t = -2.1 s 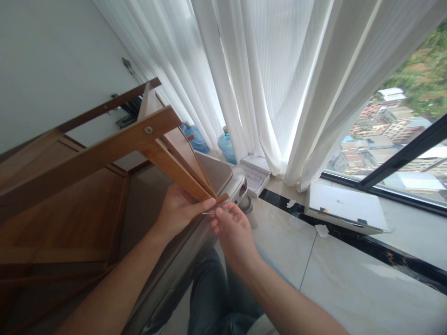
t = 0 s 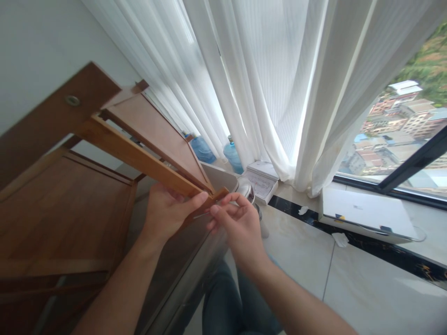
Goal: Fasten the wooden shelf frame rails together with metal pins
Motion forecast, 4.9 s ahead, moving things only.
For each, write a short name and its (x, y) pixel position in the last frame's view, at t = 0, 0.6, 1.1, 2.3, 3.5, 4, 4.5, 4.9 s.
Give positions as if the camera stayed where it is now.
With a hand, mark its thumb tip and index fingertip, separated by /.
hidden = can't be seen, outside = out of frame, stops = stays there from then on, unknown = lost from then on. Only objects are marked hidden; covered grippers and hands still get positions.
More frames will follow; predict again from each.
wooden shelf frame: (80, 200) (64, 220) (73, 218) (96, 213) (98, 223) stops
small metal hex key: (209, 212) (205, 215) (214, 210) (229, 212) (228, 208) (235, 210) (228, 212) (229, 211)
left hand: (209, 191)/(202, 185) (209, 196)/(202, 192) (212, 196)/(205, 193) (223, 201)/(217, 193) (221, 200)/(215, 192) (219, 197)/(214, 192) stops
right hand: (212, 205)/(224, 205) (215, 209)/(228, 214) (220, 208)/(226, 210) (232, 217)/(230, 221) (231, 213)/(229, 214) (235, 212)/(240, 210) (226, 214)/(229, 227) (228, 209)/(231, 218)

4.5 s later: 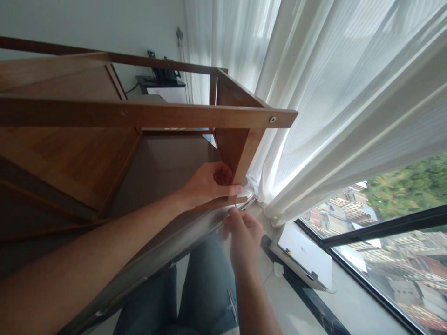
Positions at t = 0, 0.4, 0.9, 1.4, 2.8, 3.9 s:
left hand: (244, 189)/(236, 182) (244, 189)/(234, 183) (244, 189)/(234, 182) (245, 190)/(234, 183) (243, 199)/(235, 189) (245, 183)/(235, 179)
right hand: (234, 208)/(229, 221) (238, 204)/(232, 213) (235, 209)/(230, 219) (248, 212)/(243, 216) (249, 219)/(240, 236) (257, 226)/(250, 229)

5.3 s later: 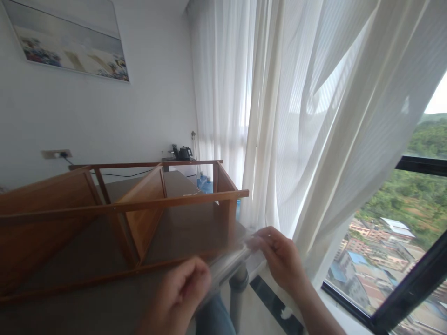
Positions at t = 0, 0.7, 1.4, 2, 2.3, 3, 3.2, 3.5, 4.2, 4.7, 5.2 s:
small metal hex key: hidden (245, 191) (246, 198) (242, 198) (242, 198) (241, 198) (241, 200) (243, 200) (238, 195) (242, 200) (242, 201)
left hand: (211, 275)/(208, 291) (239, 195)/(244, 193) (239, 196)/(244, 191) (238, 195)/(242, 193) (238, 195)/(242, 194) stops
right hand: (255, 237)/(253, 239) (248, 199)/(242, 195) (251, 203)/(249, 202) (249, 212)/(240, 204) (247, 211)/(238, 206) (249, 213)/(233, 209) (244, 219)/(234, 203) (250, 214)/(241, 197) (250, 214)/(243, 195) (243, 220)/(235, 208) (254, 216)/(242, 204)

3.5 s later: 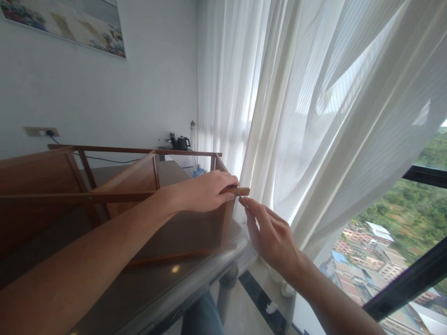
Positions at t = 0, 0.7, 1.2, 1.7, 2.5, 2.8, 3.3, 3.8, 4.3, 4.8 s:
right hand: (250, 216)/(242, 197) (250, 216)/(246, 195) (242, 223)/(234, 209) (255, 219)/(243, 205) (242, 223)/(235, 209) (258, 220)/(245, 201) (249, 214)/(242, 195) (252, 220)/(240, 208) (258, 217)/(243, 206) (249, 209)/(242, 203)

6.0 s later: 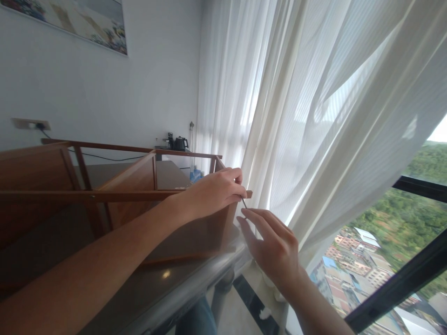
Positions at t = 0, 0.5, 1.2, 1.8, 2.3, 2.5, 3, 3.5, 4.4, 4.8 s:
small metal hex key: (244, 205) (245, 203) (248, 206) (246, 204) (252, 219) (255, 222) (260, 227) (266, 234) (249, 258) (243, 266)
metal screw pin: (242, 198) (242, 198) (244, 198) (243, 199) hidden hidden hidden hidden (234, 319) (238, 268)
left hand: (248, 196)/(246, 201) (247, 197)/(247, 201) (248, 196)/(249, 200) (246, 197)/(247, 202) (247, 199)/(242, 200) (248, 199)/(241, 200) (241, 200)/(245, 203) (254, 207)/(251, 208) (237, 314)/(222, 314) (225, 240)/(215, 222)
right hand: (245, 224)/(237, 210) (257, 220)/(244, 211) (254, 222)/(242, 213) (259, 223)/(244, 211) (267, 232)/(260, 226) (270, 235)/(264, 228) (273, 239)/(270, 235) (279, 244)/(277, 240) (237, 323)/(231, 334) (241, 274)/(236, 271)

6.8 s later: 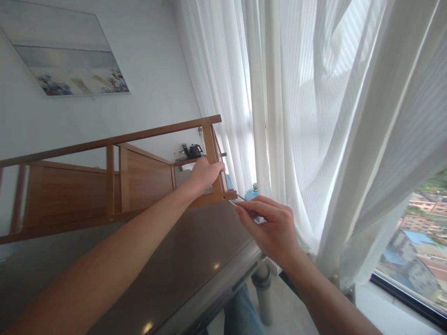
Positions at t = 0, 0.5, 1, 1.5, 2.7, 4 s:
wooden shelf frame: (133, 181) (134, 181) (134, 179) (136, 179) (135, 189) (138, 202)
left hand: (224, 168)/(218, 171) (224, 168)/(216, 172) (223, 168)/(214, 172) (225, 168)/(214, 173) (229, 179)/(224, 185) (234, 192)/(232, 195)
right hand: (241, 209)/(235, 207) (238, 208)/(232, 208) (238, 203)/(235, 200) (235, 205)/(230, 207) (237, 214)/(230, 217) (254, 261)/(248, 252)

